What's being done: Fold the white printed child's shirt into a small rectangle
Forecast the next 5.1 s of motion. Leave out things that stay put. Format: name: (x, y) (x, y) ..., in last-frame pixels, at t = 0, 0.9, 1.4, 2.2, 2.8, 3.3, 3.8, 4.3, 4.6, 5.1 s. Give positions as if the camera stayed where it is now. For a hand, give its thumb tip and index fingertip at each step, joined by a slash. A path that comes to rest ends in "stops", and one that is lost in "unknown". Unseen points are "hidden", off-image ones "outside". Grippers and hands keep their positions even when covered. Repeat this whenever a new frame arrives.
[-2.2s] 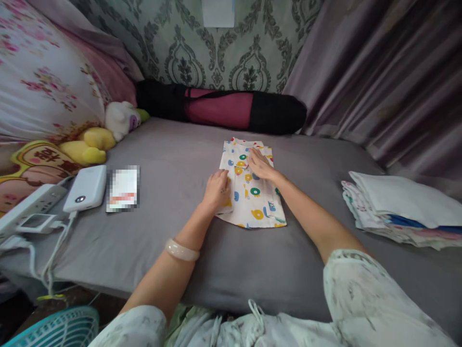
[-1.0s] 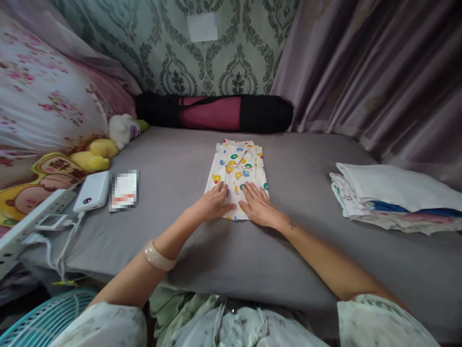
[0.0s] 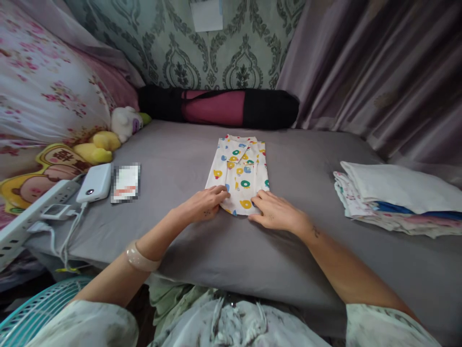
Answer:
white printed child's shirt: (240, 175) (240, 172) (240, 166) stops
left hand: (216, 204)/(230, 200) (206, 193)/(215, 190) (212, 178)/(210, 183) (233, 182)/(235, 170) (234, 187)/(232, 174) (232, 186)/(229, 173) (228, 183)/(222, 171) (223, 180)/(218, 170) (224, 179)/(220, 167) (237, 193)/(238, 179)
right hand: (250, 217)/(254, 209) (271, 199)/(263, 200) (269, 185)/(272, 191) (246, 186)/(243, 172) (238, 190)/(234, 175) (242, 187)/(240, 174) (248, 184)/(250, 171) (255, 180)/(258, 170) (254, 180)/(257, 168) (241, 187)/(239, 175)

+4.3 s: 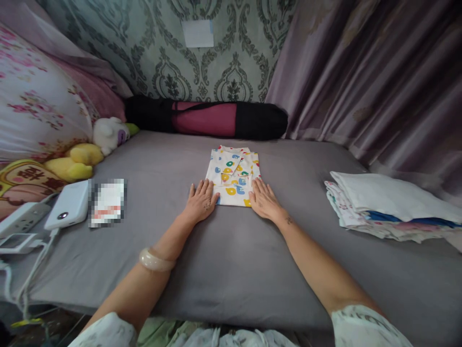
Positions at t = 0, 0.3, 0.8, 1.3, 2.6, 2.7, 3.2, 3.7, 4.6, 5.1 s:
white printed child's shirt: (233, 176) (233, 176) (234, 177) (236, 176) (238, 202) (239, 207) (241, 191) (240, 182) stops
left hand: (218, 194)/(212, 183) (219, 193)/(214, 180) (233, 208)/(233, 193) (233, 204)/(235, 201) (186, 235)/(214, 222) (185, 240)/(213, 228) (210, 188)/(213, 188) (212, 174)/(214, 174) (212, 172)/(212, 172) (216, 172)/(215, 171)
right hand: (250, 193)/(253, 181) (250, 193)/(252, 180) (237, 201)/(234, 188) (232, 207)/(229, 191) (284, 232)/(258, 223) (287, 238)/(261, 230) (270, 190)/(268, 193) (261, 177)/(260, 176) (264, 174)/(264, 172) (264, 174)/(260, 172)

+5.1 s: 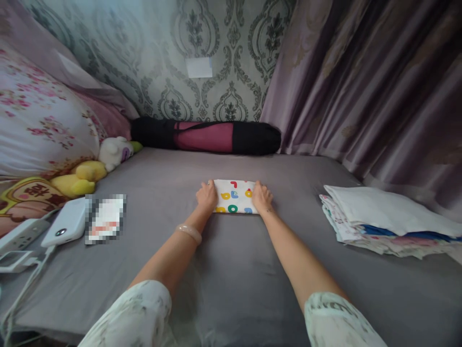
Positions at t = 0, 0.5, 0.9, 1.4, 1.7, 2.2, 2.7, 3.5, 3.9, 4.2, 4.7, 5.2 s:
left hand: (213, 187)/(212, 186) (225, 187)/(224, 179) (230, 191)/(227, 182) (230, 190)/(219, 181) (226, 188)/(217, 181) (226, 189)/(222, 181) (226, 189)/(221, 182) (224, 193)/(219, 185) (227, 190)/(223, 180) (231, 194)/(227, 186) (230, 193)/(223, 184) (223, 189)/(217, 182)
right hand: (259, 188)/(256, 187) (238, 187)/(237, 176) (232, 191)/(232, 182) (238, 188)/(243, 181) (245, 188)/(251, 182) (233, 190)/(234, 180) (232, 192)/(233, 183) (229, 194)/(230, 184) (233, 190)/(233, 181) (234, 193)/(234, 184) (241, 191)/(246, 182) (246, 189)/(250, 182)

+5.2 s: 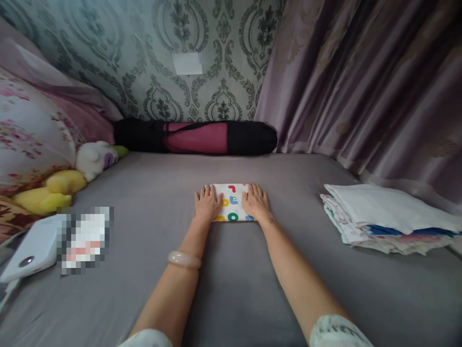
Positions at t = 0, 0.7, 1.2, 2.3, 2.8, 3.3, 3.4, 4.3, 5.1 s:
left hand: (221, 194)/(214, 186) (193, 182)/(198, 180) (189, 182)/(196, 180) (193, 180)/(198, 180) (206, 181)/(210, 180) (220, 197)/(222, 188) (220, 197)/(223, 188) (221, 196)/(215, 189) (230, 200)/(224, 189)
right hand: (245, 193)/(249, 185) (227, 194)/(230, 185) (219, 194)/(224, 185) (206, 190)/(209, 181) (214, 197)/(219, 188) (224, 198)/(227, 188) (225, 197)/(228, 188) (240, 193)/(244, 184) (239, 198)/(240, 187)

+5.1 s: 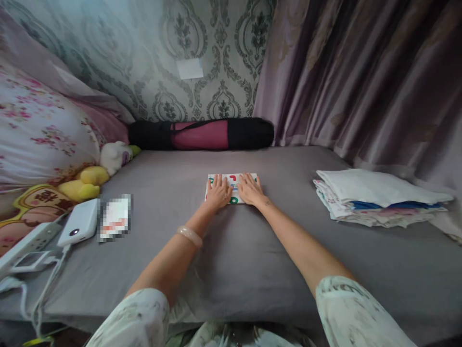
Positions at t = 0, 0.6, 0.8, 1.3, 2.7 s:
left hand: (231, 186)/(225, 178) (232, 185)/(232, 180) (232, 183)/(231, 178) (220, 178)/(223, 176) (200, 204)/(223, 196)
right hand: (239, 184)/(240, 175) (235, 182)/(234, 177) (234, 182)/(234, 176) (245, 177)/(242, 175) (266, 203)/(246, 198)

